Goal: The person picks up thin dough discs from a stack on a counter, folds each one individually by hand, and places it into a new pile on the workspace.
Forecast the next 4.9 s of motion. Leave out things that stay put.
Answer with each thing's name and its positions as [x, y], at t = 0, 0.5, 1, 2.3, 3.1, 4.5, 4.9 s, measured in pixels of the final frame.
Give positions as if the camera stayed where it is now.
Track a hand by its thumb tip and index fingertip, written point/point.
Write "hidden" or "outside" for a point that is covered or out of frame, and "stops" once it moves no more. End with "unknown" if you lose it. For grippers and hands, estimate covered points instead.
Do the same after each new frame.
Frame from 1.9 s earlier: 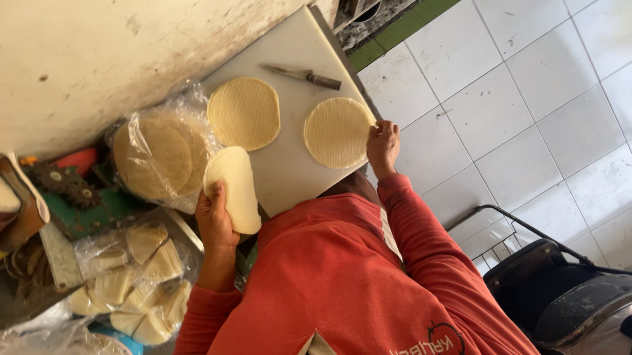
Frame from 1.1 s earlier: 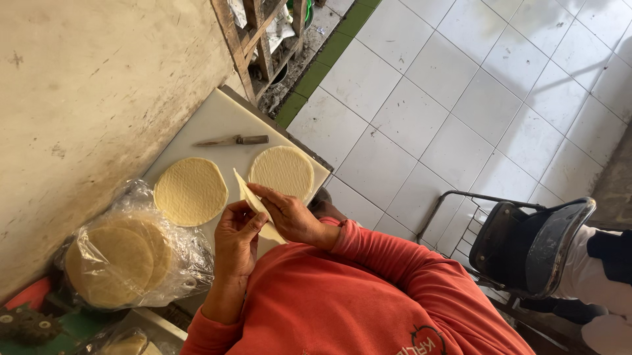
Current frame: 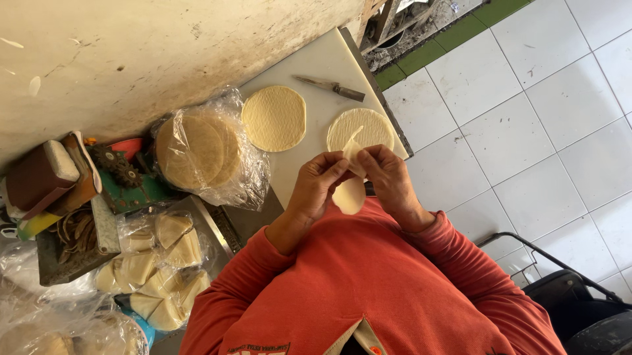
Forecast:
thin round dough wrapper: [357, 158] [321, 163] [317, 175] [376, 145] [365, 107] [359, 120] [352, 112]
thin round dough wrapper: [350, 182] [339, 153] [346, 160] [251, 177] [241, 198] [255, 192] [255, 190]
left hand: [341, 163]/[345, 158] [336, 152]/[338, 149] [341, 153]/[347, 154] [231, 170]/[236, 166] [225, 193]/[231, 187] [235, 184]/[241, 179] [237, 183]/[245, 179]
right hand: [364, 154]/[357, 157] [351, 165]/[351, 158] [354, 149]/[351, 145] [433, 141]/[420, 139] [347, 137]/[349, 131] [397, 137]/[400, 138] [396, 137]/[407, 135]

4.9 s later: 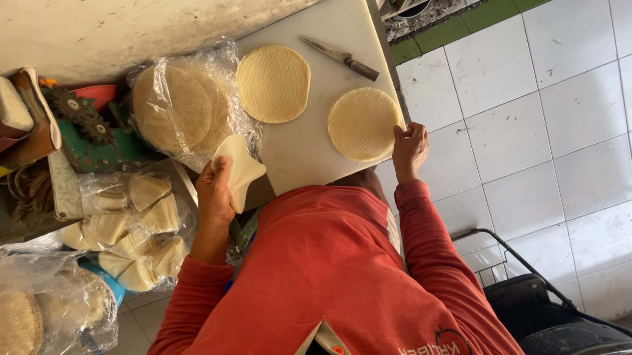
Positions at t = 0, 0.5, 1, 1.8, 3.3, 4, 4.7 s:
thin round dough wrapper: [240, 170] [329, 148] [342, 144] [360, 111] [358, 115] stops
left hand: [220, 160]/[230, 156] [346, 190]/[345, 170] [316, 144]/[317, 146] [332, 124]/[333, 109] [341, 136]/[341, 137] [338, 135]/[337, 142] [341, 136]/[333, 139]
right hand: [397, 128]/[409, 127] [353, 131]/[316, 120] [401, 125]/[349, 118] [378, 135]/[371, 128] [380, 130]/[385, 122] [384, 135]/[384, 130] [387, 131]/[390, 126]

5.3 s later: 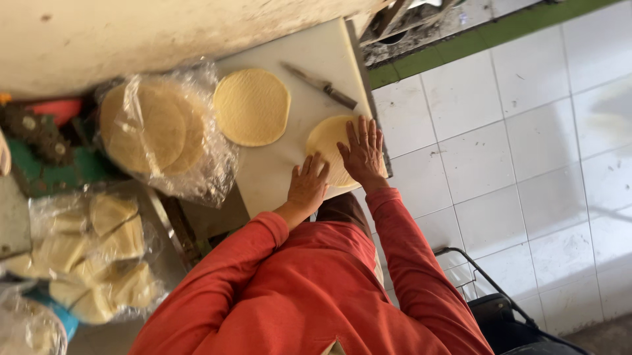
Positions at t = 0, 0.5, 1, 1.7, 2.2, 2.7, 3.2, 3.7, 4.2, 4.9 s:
yellow stack of dough discs: [251, 106] [251, 106] [251, 106] [254, 95] [252, 98] [296, 146] [254, 150] [256, 158] [258, 160] [270, 180]
left hand: [326, 187]/[326, 163] [305, 196]/[307, 187] [295, 195]/[296, 188] [249, 112]/[230, 130] [246, 109]/[242, 99] [258, 178]/[251, 154] [239, 187]/[265, 173] [242, 214]/[261, 204] [253, 218]/[268, 221] [274, 195]/[291, 191]
right hand: [338, 145]/[350, 122] [390, 202]/[413, 194] outside [397, 229]/[407, 212] [393, 206]/[402, 187] [330, 176]/[322, 170] [274, 233]/[268, 231] [288, 225]/[282, 228] [294, 224]/[288, 231] [299, 230]/[291, 236]

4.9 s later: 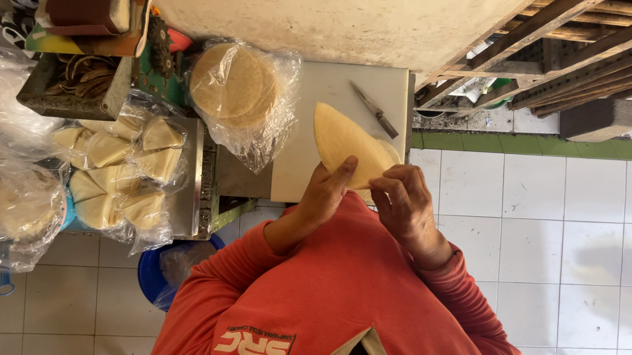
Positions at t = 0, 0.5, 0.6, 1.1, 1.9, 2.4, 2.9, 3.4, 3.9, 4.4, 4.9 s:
yellow stack of dough discs: [352, 148] [373, 180] [379, 173] [387, 179] [389, 171] [384, 174] [375, 174] [377, 172] [388, 173] [405, 159] [390, 152]
left hand: [349, 161]/[355, 169] [374, 187]/[384, 168] [371, 182]/[382, 164] [376, 186]/[386, 172] [380, 182]/[391, 154] [378, 178]/[385, 161] [375, 177]/[376, 173] [378, 177]/[392, 154] [382, 181]/[394, 138] [389, 189]/[399, 139] [372, 169]/[383, 136]
right hand: [373, 186]/[375, 180] [382, 181]/[389, 172] [388, 181]/[393, 171] [395, 184]/[394, 175] [396, 178]/[395, 148] [403, 173]/[397, 160] [385, 179]/[384, 166] [390, 170]/[398, 163] [396, 181]/[404, 152] [410, 172]/[411, 135] [404, 155]/[403, 124]

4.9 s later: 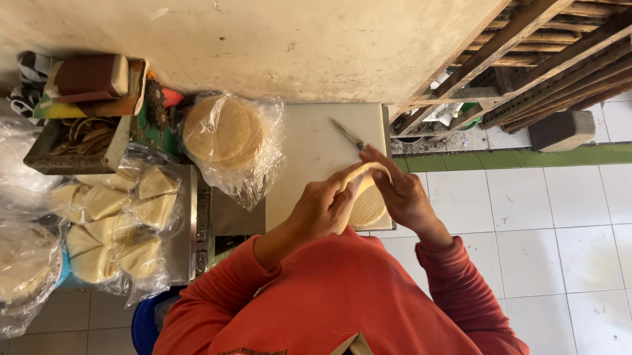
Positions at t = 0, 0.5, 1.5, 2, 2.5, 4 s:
yellow stack of dough discs: [363, 176] [354, 181] [364, 170] [358, 176] [348, 183] [327, 182]
left hand: [350, 193]/[355, 163] [355, 188]/[353, 148] [355, 192]/[352, 151] [356, 190]/[353, 149] [348, 174]/[348, 145] [328, 170]/[337, 149]
right hand: [377, 177]/[372, 152] [362, 183]/[363, 150] [375, 169]/[378, 137] [365, 182]/[370, 147] [366, 179]/[361, 149] [356, 184]/[347, 158]

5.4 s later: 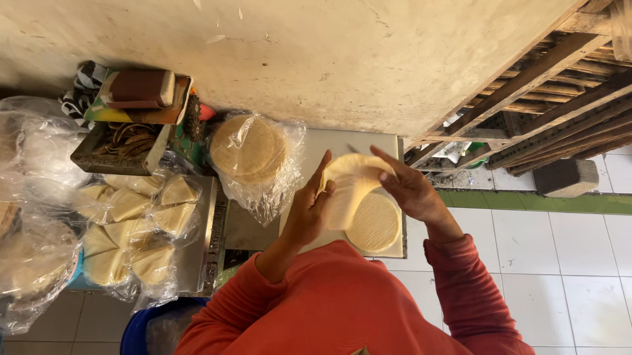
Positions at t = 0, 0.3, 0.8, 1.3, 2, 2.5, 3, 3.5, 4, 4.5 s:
yellow stack of dough discs: [352, 183] [345, 186] [358, 176] [360, 185] [358, 173] [358, 174] [350, 167] [359, 171] [350, 178] [341, 191]
left hand: [333, 189]/[330, 157] [341, 184]/[342, 155] [351, 197]/[347, 153] [349, 205]/[354, 163] [346, 184]/[344, 152] [356, 188]/[347, 146] [330, 182]/[327, 148] [353, 186]/[353, 152] [348, 195]/[342, 154] [327, 187]/[327, 156]
right hand: [380, 176]/[373, 150] [366, 179]/[366, 152] [359, 185]/[364, 153] [375, 157]/[366, 139] [374, 176]/[368, 153] [360, 185]/[355, 156] [376, 161]/[366, 138] [368, 168]/[366, 140] [363, 169]/[360, 149] [382, 169]/[355, 150]

